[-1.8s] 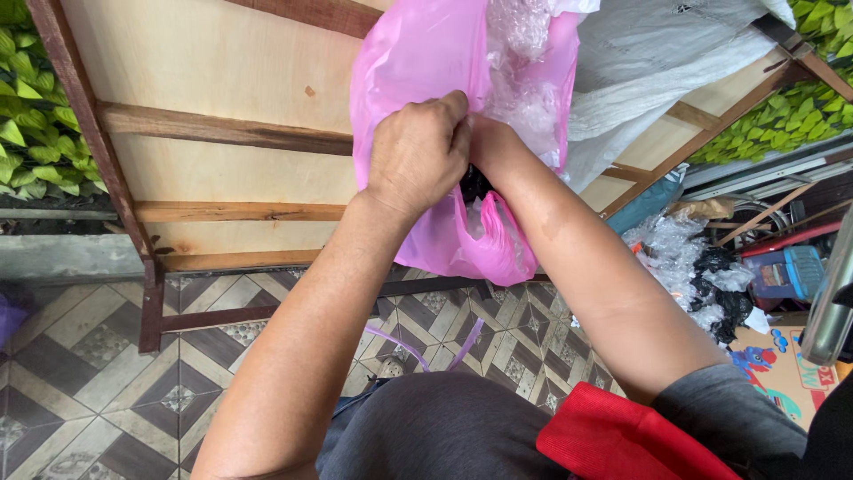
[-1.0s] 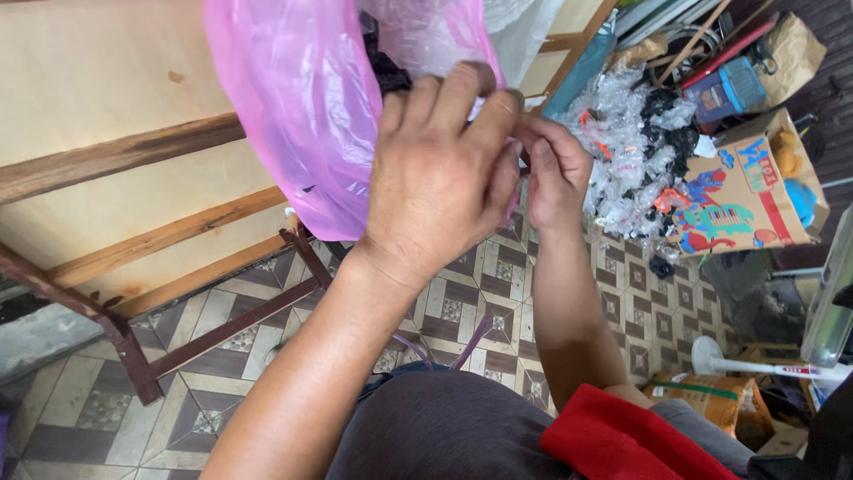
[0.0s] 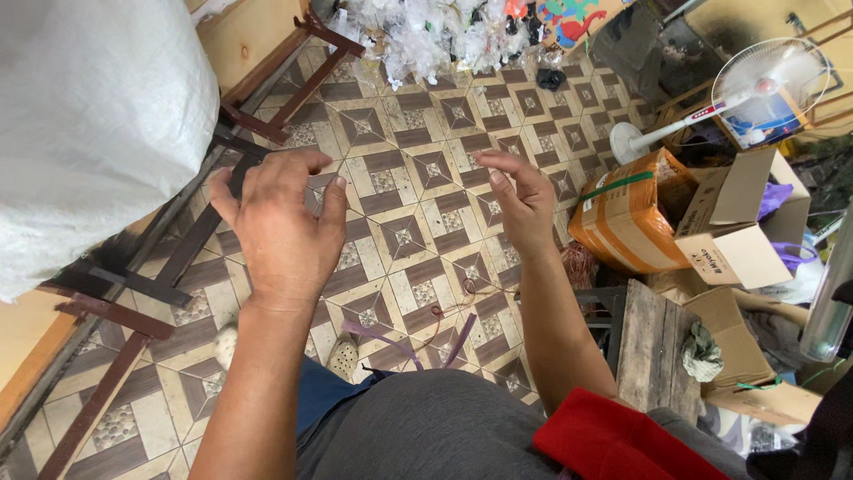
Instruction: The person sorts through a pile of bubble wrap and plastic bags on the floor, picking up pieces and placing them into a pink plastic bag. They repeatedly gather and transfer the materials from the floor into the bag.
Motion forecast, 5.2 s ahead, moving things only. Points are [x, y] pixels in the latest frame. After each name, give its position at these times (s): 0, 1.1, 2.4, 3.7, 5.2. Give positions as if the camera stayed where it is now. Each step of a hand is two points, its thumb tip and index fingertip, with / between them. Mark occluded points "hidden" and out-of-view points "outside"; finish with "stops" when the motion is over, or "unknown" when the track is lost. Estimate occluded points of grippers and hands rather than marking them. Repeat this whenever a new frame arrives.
left hand: [338, 184]/[324, 166] [445, 38]/[442, 27] outside outside outside
right hand: [489, 174]/[482, 160] [588, 87]/[592, 69] [618, 26]/[626, 2] outside outside

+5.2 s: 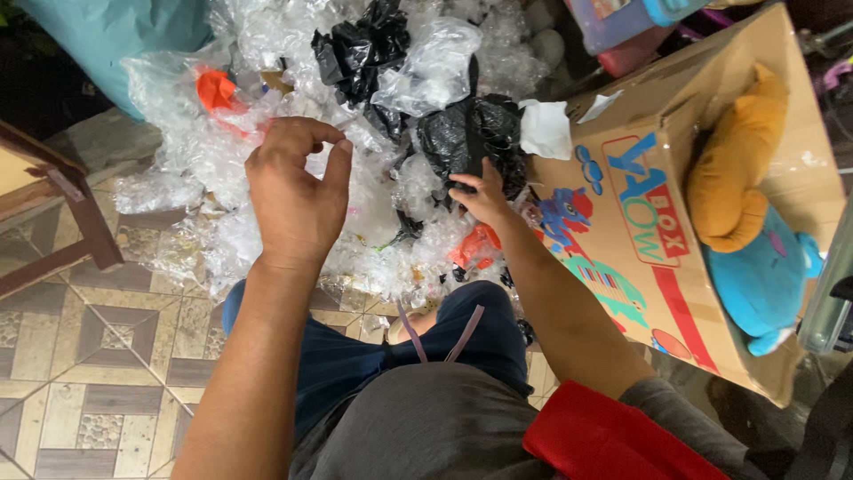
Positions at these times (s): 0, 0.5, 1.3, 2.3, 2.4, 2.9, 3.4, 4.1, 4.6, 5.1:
crumpled black plastic bags: [457, 136] [473, 132] [404, 118] [350, 164] [340, 174] [325, 192] [279, 161] [332, 247] [308, 362] [184, 479]
small wad of clear plastic wrap: hidden hidden hidden hidden hidden [437, 216] [441, 191] [440, 265] [419, 387] [304, 353]
left hand: [343, 144]/[339, 142] [348, 157]/[337, 145] [359, 95]/[294, 41] [367, 188]/[317, 125] [353, 193]/[307, 128] [343, 205]/[302, 149] [235, 181]/[254, 153] [301, 323]/[287, 236] outside/[275, 374] outside/[113, 479]
right hand: [450, 194]/[451, 175] [507, 140]/[505, 130] [494, 244]/[495, 95] [422, 164]/[435, 87] [429, 181]/[439, 133] [441, 220]/[453, 195] [482, 151]/[474, 142] [413, 210]/[397, 206] [310, 311]/[290, 268] [340, 288]/[339, 255]

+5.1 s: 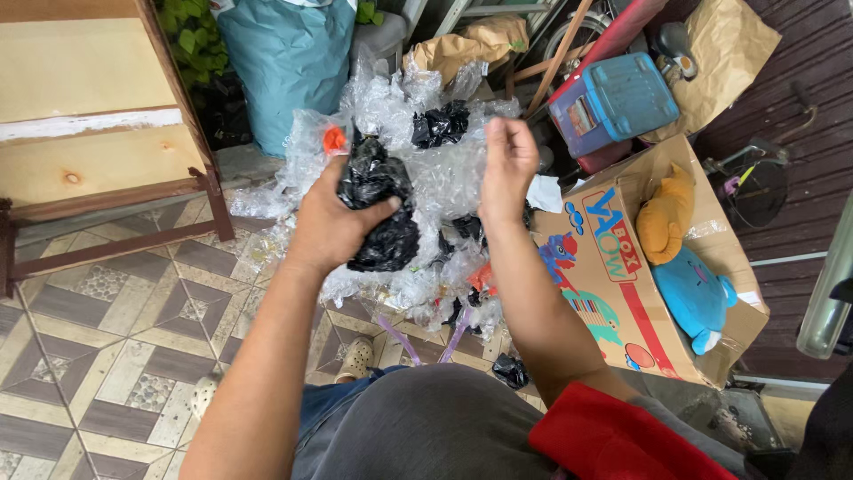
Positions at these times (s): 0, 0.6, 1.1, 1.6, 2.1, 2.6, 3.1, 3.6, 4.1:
crumpled black plastic bags: [377, 203] [324, 229] [353, 283] [223, 395] outside outside outside outside outside
small wad of clear plastic wrap: [446, 180] [418, 179] [400, 240] [410, 243] [393, 260] [301, 290] [249, 304] [202, 297] [95, 352]
left hand: [395, 207]/[369, 165] [343, 223]/[282, 169] [346, 246]/[331, 227] [227, 357]/[77, 346] [120, 458]/outside outside outside outside outside
right hand: [496, 118]/[489, 123] [443, 197]/[460, 132] [386, 254]/[376, 210] [421, 248]/[437, 182] [397, 266]/[445, 185] [301, 298]/[314, 217] [241, 311]/[251, 220] [189, 300]/[206, 216] [83, 363]/[86, 263]

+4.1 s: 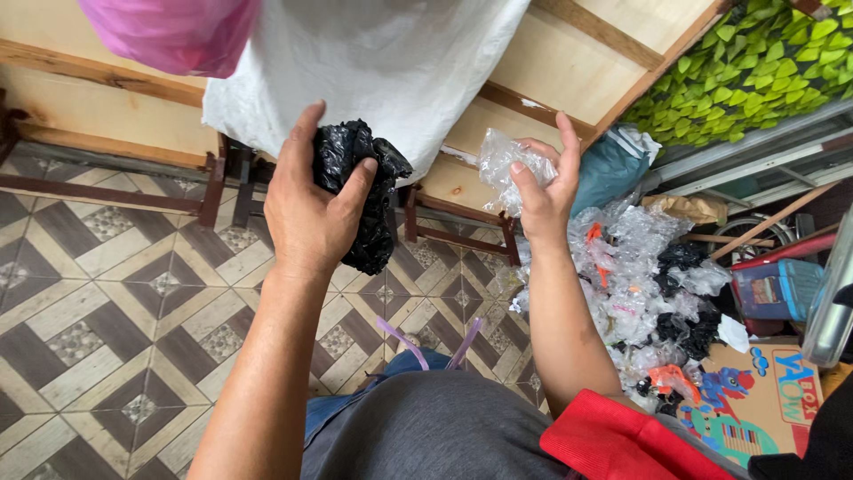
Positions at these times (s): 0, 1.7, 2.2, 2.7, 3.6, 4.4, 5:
pink plastic bag: [173, 32] outside outside outside outside [255, 6] [257, 21]
crumpled black plastic bags: [360, 187] hidden outside outside outside outside outside
small wad of clear plastic wrap: [510, 169] [228, 26] [256, 14] outside outside outside outside
right hand: [515, 169]/[559, 120] [277, 91]/[284, 53] [295, 94]/[303, 64] [348, 51]/[356, 8] [241, 14]/[230, 4] outside outside

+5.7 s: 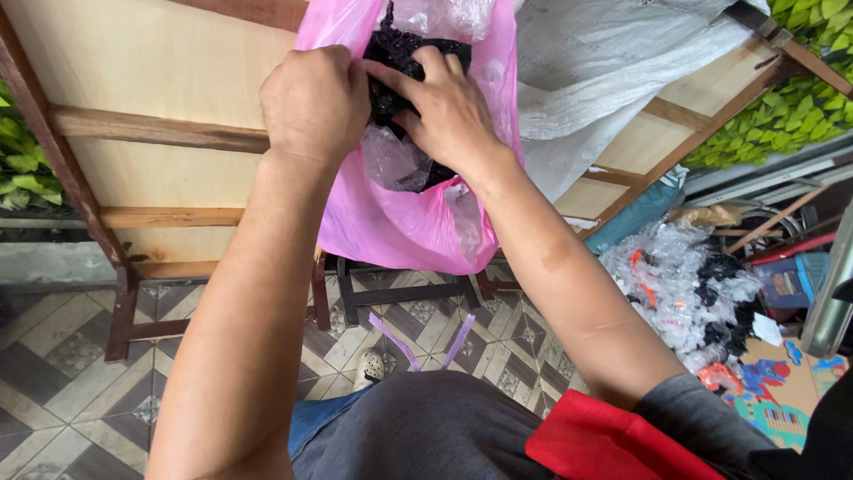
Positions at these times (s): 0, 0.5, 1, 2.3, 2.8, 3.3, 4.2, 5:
pink plastic bag: [413, 153] [418, 113] [424, 145] [552, 157] hidden hidden hidden hidden
left hand: [365, 68]/[348, 84] [442, 126]/[428, 130] [426, 123]/[411, 130] [647, 253]/[647, 239] [644, 244]/[643, 237] [673, 230]/[675, 222] [704, 241]/[705, 233] [711, 234]/[712, 229]
right hand: [404, 118]/[385, 80] [386, 105]/[380, 89] [425, 104]/[412, 73] [696, 309]/[707, 293] [712, 311]/[721, 300] [742, 316]/[749, 307] [777, 317]/[781, 310] [797, 316]/[801, 308]

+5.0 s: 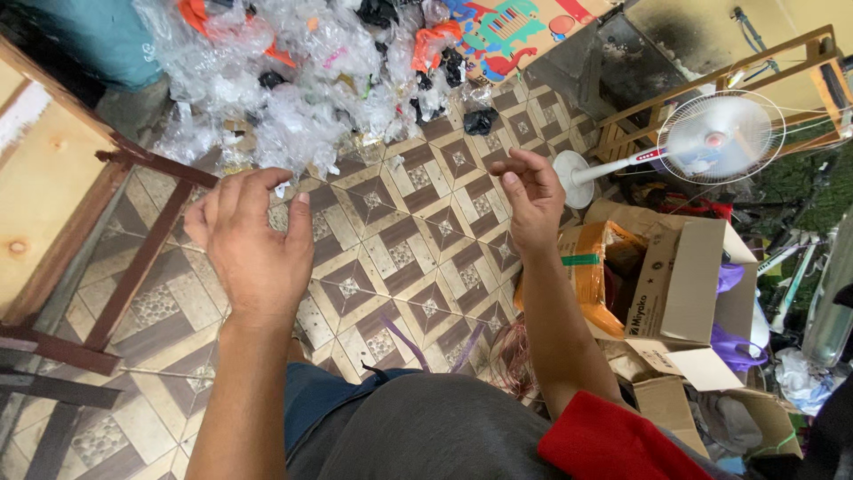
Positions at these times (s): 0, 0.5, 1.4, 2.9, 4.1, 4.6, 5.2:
bunch of clear bubble wrap and film: [300, 127] [300, 127] [300, 127] [391, 252] [378, 299] [400, 205] [381, 275]
left hand: [298, 197]/[289, 190] [278, 189]/[257, 162] [311, 210]/[303, 204] [413, 200]/[343, 147] [372, 188]/[318, 172] [316, 252]/[268, 201] [365, 241]/[327, 192]
right hand: [505, 173]/[504, 158] [493, 144]/[486, 135] [425, 132]/[416, 114] [414, 171]/[392, 113] [371, 232]/[348, 227] [463, 78]/[467, 69] [442, 164]/[395, 151]

